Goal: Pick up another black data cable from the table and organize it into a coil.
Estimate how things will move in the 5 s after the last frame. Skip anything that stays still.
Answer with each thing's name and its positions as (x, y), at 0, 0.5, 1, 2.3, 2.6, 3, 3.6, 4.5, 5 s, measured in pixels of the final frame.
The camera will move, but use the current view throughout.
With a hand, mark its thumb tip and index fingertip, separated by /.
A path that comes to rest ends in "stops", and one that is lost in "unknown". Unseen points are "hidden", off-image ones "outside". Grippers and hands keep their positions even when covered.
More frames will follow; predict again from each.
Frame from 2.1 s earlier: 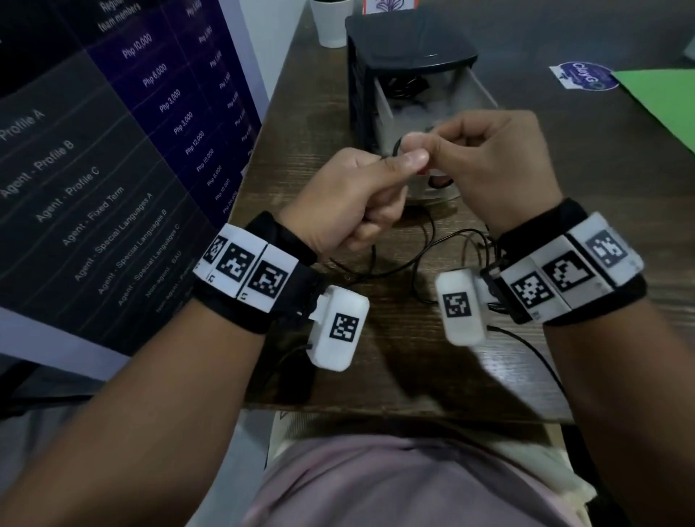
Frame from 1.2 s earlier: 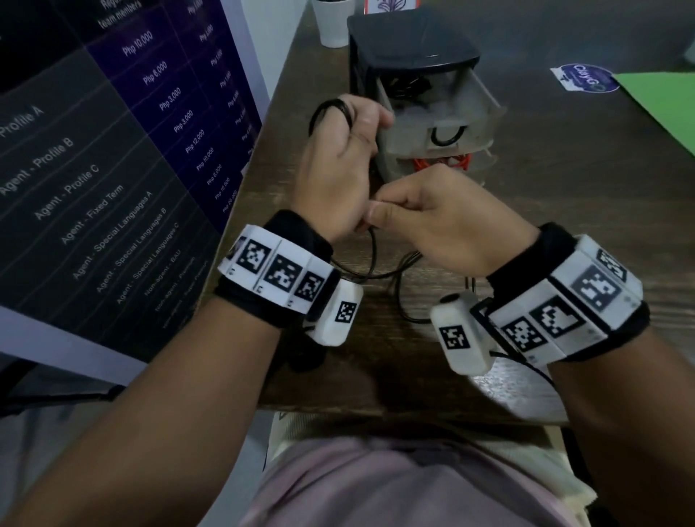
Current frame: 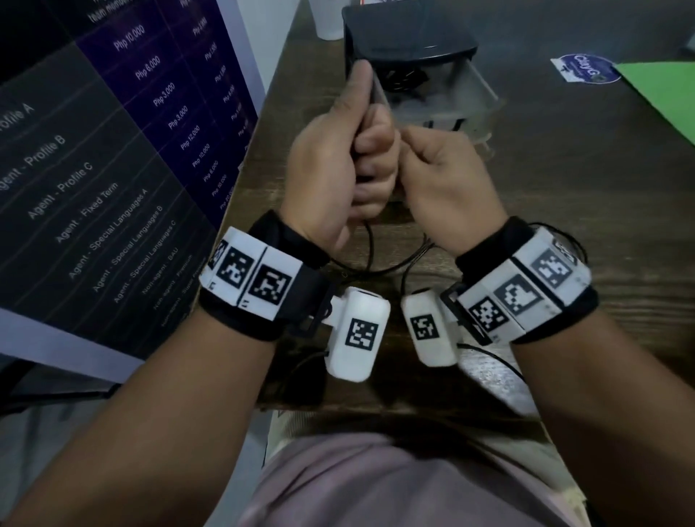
black data cable: (356, 155) (325, 100) (389, 148) (384, 156) (348, 164) (332, 136) (360, 171) (377, 138) (332, 120)
left hand: (359, 71)/(362, 151) (349, 84)/(366, 133) (383, 115)/(371, 197) (381, 120)/(365, 206) (375, 81)/(351, 165) (287, 36)/(329, 89) (397, 102)/(358, 190) (370, 99)/(373, 167) (346, 46)/(354, 112)
right hand: (384, 143)/(375, 173) (346, 212)/(363, 244) (393, 147)/(382, 156) (393, 149)/(385, 151) (387, 143)/(373, 168) (358, 196)/(344, 223) (401, 94)/(405, 103) (411, 105)/(403, 122) (365, 165)/(355, 188)

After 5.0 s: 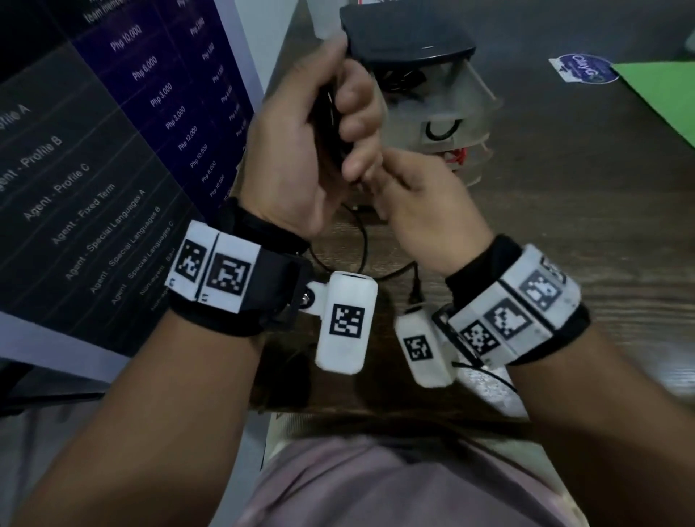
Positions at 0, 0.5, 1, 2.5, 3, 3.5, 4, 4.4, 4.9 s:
black data cable: (329, 122) (368, 190) (358, 155) (385, 192) (379, 201) (369, 177) (356, 178) (387, 177) (386, 186)
left hand: (342, 47)/(350, 114) (383, 132)/(356, 208) (372, 87)/(328, 195) (373, 112)/(388, 166) (385, 134)/(380, 169) (394, 126)/(362, 151) (360, 113)/(323, 175) (364, 105)/(367, 165) (376, 118)/(381, 174)
right hand: (363, 167)/(352, 190) (354, 195)/(364, 210) (385, 141)/(351, 133) (381, 155)/(384, 154) (377, 196)/(384, 162) (387, 176)/(394, 204) (413, 156)/(413, 185) (416, 134)/(402, 144) (391, 155)/(380, 166)

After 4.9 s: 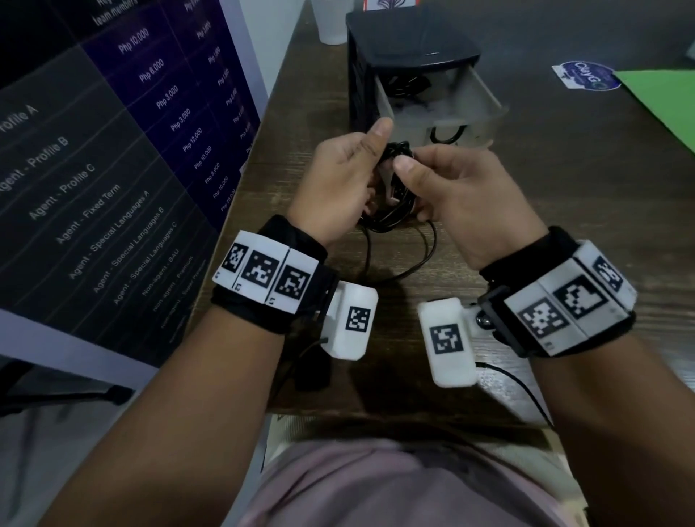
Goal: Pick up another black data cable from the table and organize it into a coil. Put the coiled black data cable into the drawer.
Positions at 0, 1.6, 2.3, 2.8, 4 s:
black data cable: (391, 190) (406, 158) (449, 85) (424, 99) (415, 93)
left hand: (382, 123)/(386, 179) (407, 164)/(375, 113) (409, 130)/(406, 100) (400, 133)/(405, 135) (397, 130)/(402, 129)
right hand: (397, 159)/(386, 170) (420, 133)/(405, 142) (463, 51)/(481, 58) (451, 56)/(466, 43) (424, 125)/(445, 100)

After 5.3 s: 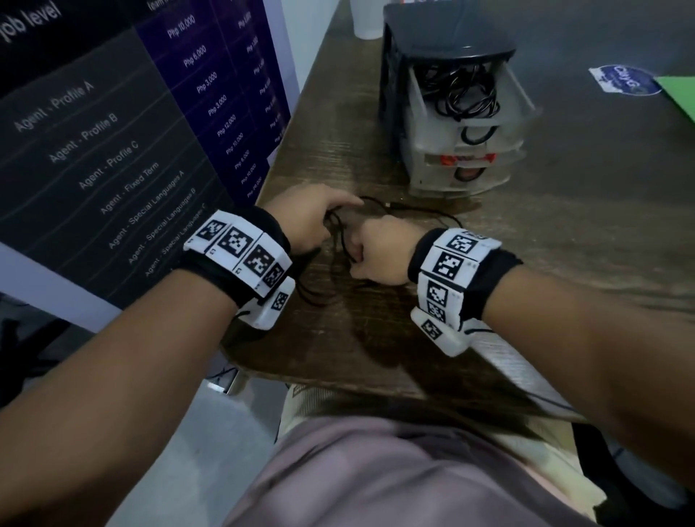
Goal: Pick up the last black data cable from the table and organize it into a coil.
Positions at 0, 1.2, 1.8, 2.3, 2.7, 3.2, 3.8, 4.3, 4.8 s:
black data cable: (343, 234) (392, 101) (392, 122) (378, 232) (411, 124) (402, 142) (392, 173) (370, 171) (375, 185)
left hand: (328, 231)/(363, 200) (362, 122)/(333, 165) (369, 140)/(337, 176) (404, 186)/(402, 201) (376, 144)/(360, 188) (395, 152)/(381, 200) (417, 133)/(453, 149) (349, 73)/(390, 85) (356, 79)/(402, 82)
right hand: (349, 267)/(358, 266) (472, 81)/(452, 98) (440, 111)/(438, 131) (385, 160)/(378, 148) (479, 114)/(460, 87) (423, 122)/(414, 138) (432, 131)/(408, 133) (373, 185)/(382, 214) (367, 197)/(412, 241)

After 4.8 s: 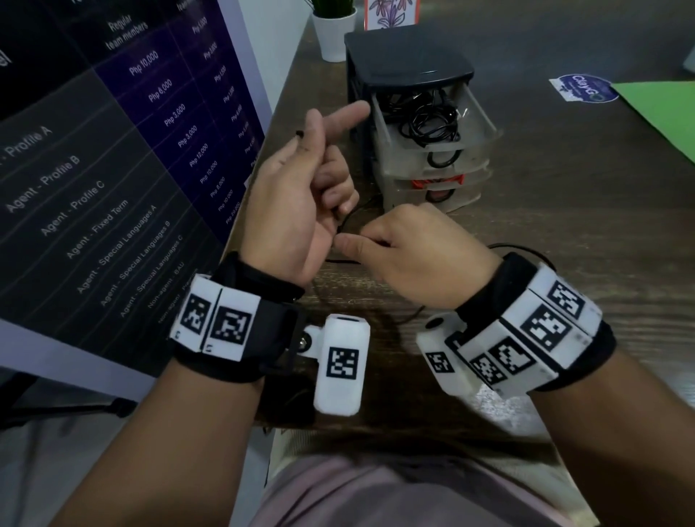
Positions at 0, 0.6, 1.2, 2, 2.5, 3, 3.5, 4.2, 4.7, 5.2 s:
black data cable: (341, 223) (370, 218) (355, 229) (327, 224) (379, 201) (338, 213) (335, 213) (345, 239) (329, 206) (351, 225)
left hand: (311, 121)/(360, 119) (365, 164)/(354, 218) (377, 163)/(363, 228) (322, 167)/(332, 162) (368, 181)/(345, 248) (323, 157)/(343, 192) (358, 223)/(371, 226) (374, 196)/(357, 257) (308, 160)/(346, 163) (352, 199)/(348, 254)
right hand: (335, 234)/(384, 276) (398, 197)/(388, 221) (391, 151)/(399, 174) (349, 243)/(381, 280) (379, 177)/(392, 188) (370, 207)/(385, 236) (354, 258)/(356, 267) (384, 184)/(376, 202) (354, 240)/(367, 266) (377, 209)/(377, 216)

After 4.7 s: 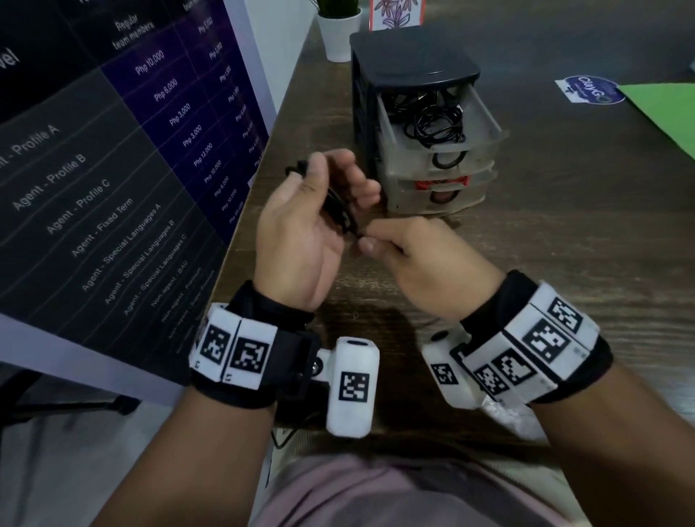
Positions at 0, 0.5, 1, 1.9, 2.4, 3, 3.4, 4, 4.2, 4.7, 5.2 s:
black data cable: (335, 206) (356, 226) (334, 190) (362, 213) (374, 212) (387, 242) (377, 205) (383, 236) (381, 226) (374, 215) (382, 222)
left hand: (313, 160)/(352, 163) (357, 200)/(353, 254) (327, 158)/(297, 234) (330, 137)/(355, 211) (335, 170)/(351, 227) (376, 168)/(387, 224) (339, 165)/(364, 205) (368, 161)/(384, 203) (378, 151)/(362, 231) (360, 142)/(384, 187) (369, 162)/(383, 210)
right hand: (358, 240)/(371, 267) (383, 209)/(382, 216) (375, 213)/(334, 185) (388, 192)/(375, 187) (384, 156)/(390, 201) (373, 177)/(380, 208) (395, 161)/(366, 170) (362, 223)/(350, 195) (355, 220)/(363, 182) (362, 188)/(368, 168) (370, 218)/(381, 186)

